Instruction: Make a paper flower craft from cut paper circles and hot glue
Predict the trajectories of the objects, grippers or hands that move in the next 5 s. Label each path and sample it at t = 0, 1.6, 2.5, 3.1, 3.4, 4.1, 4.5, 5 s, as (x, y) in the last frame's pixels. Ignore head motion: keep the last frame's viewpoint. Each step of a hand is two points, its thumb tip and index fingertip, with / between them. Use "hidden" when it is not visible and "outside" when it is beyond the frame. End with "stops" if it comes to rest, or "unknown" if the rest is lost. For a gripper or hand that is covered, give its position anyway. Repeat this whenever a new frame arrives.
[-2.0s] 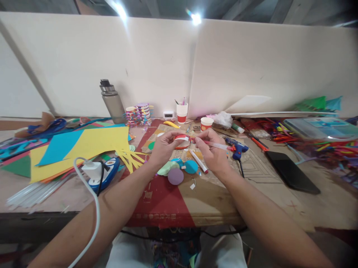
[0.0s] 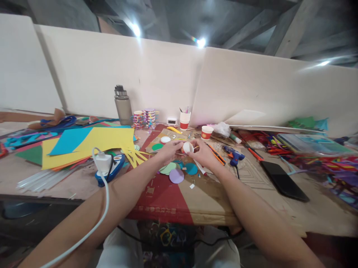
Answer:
red paper cup ring: (186, 150) (179, 158) stops
white paper cup bottom: (188, 147) (173, 132) (173, 127) (176, 136) (181, 141) (177, 134) (175, 131) (162, 124)
red and yellow scissors: hidden (182, 144) (191, 138) (198, 133) (195, 134) (187, 139) (196, 136) (185, 148)
left hand: (186, 143)/(188, 144) (170, 127)/(172, 132) (170, 123)/(175, 122) (183, 140)/(174, 131) (190, 148)/(184, 136) (184, 135)/(185, 143) (171, 126)/(176, 132) (154, 120)/(165, 123)
right hand: (188, 153)/(189, 146) (196, 143)/(195, 140) unknown

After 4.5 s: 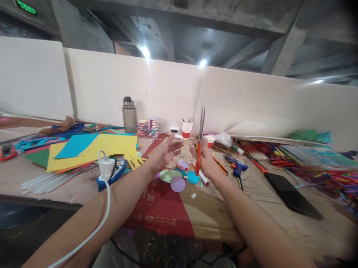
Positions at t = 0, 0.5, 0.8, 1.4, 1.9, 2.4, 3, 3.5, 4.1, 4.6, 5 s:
white paper cup bottom: (178, 138) (166, 131) (168, 132) stops
red and yellow scissors: (199, 142) (188, 153) stops
left hand: (175, 133)/(179, 140) (159, 127)/(169, 130) (162, 127)/(171, 131) (163, 128)/(172, 132) (164, 127)/(172, 131) (163, 127)/(173, 131) (163, 128)/(173, 131) (161, 126)/(171, 128) (164, 127)/(171, 127) stops
right hand: (189, 148)/(193, 139) (181, 153)/(187, 168) (179, 155)/(186, 172) (181, 154)/(182, 167) (180, 154)/(187, 168) (180, 154)/(187, 168) (181, 155)/(188, 169) (177, 157)/(185, 167) (180, 154)/(182, 168) (180, 154)/(184, 165) (180, 154)/(184, 165)

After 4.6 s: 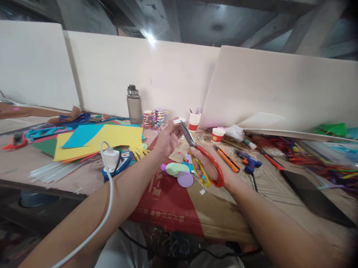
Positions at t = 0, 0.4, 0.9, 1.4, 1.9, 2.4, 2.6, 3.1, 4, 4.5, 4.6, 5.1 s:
left hand: (171, 117)/(178, 117) (172, 118)/(179, 118) (173, 117)/(181, 121) (166, 115)/(172, 124) (174, 118)/(173, 127) (174, 117)/(172, 126) (175, 118)/(172, 127) (175, 118)/(172, 127) (177, 119)/(173, 127) (178, 120)/(175, 126) (179, 121)/(176, 127) (189, 130)/(180, 127)
right hand: (188, 147)/(192, 159) (188, 147)/(193, 160) (188, 149)/(195, 159) (193, 148)/(194, 155) (200, 150)/(196, 145) (201, 150)/(196, 146) (201, 150)/(197, 145) (200, 151)/(195, 144) (200, 151)/(196, 144) (194, 153)/(193, 152) (196, 152)/(194, 150) (197, 151)/(194, 151)

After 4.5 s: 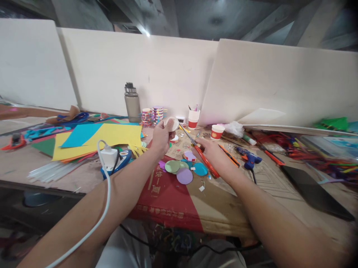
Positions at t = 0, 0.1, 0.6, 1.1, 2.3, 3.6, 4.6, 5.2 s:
red and yellow scissors: (196, 146) (196, 145) (198, 144) (198, 144) (196, 142) (197, 141) (198, 142) (203, 135)
left hand: (175, 117)/(173, 124) (177, 118)/(174, 124) (187, 127)/(178, 124) (182, 127)/(177, 126) (174, 118)/(172, 123) (175, 122)/(173, 123) (176, 123)/(175, 124) (184, 129)/(178, 124)
right hand: (193, 150)/(192, 149) (195, 149)/(193, 147) (196, 148)/(193, 148) (198, 148)/(193, 143) (201, 148)/(194, 138) (199, 147)/(195, 140) (203, 147)/(196, 142) (202, 142)/(197, 133)

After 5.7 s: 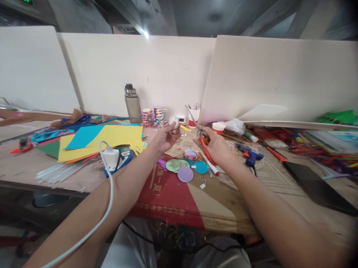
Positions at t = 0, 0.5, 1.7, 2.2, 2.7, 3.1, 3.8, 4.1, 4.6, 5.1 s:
right hand: (195, 140)/(196, 129) (194, 144)/(193, 134) (202, 145)/(195, 136) (203, 144)/(196, 138) (206, 144)/(199, 138) (201, 142)/(195, 131) (203, 143)/(198, 135) (204, 144)/(198, 138) (205, 145)/(198, 139) (202, 143)/(196, 133)

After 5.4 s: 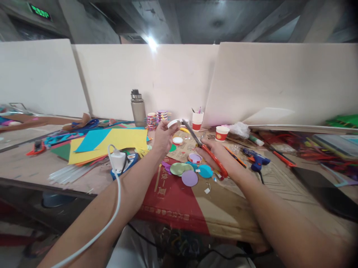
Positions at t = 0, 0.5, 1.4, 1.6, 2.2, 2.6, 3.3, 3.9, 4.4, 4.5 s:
right hand: (198, 149)/(199, 152) (196, 152)/(201, 157) (194, 152)/(200, 157) (195, 151)/(201, 157) (200, 152)/(199, 153) (196, 154)/(197, 156) (201, 150)/(198, 141) (207, 149)/(201, 143) stops

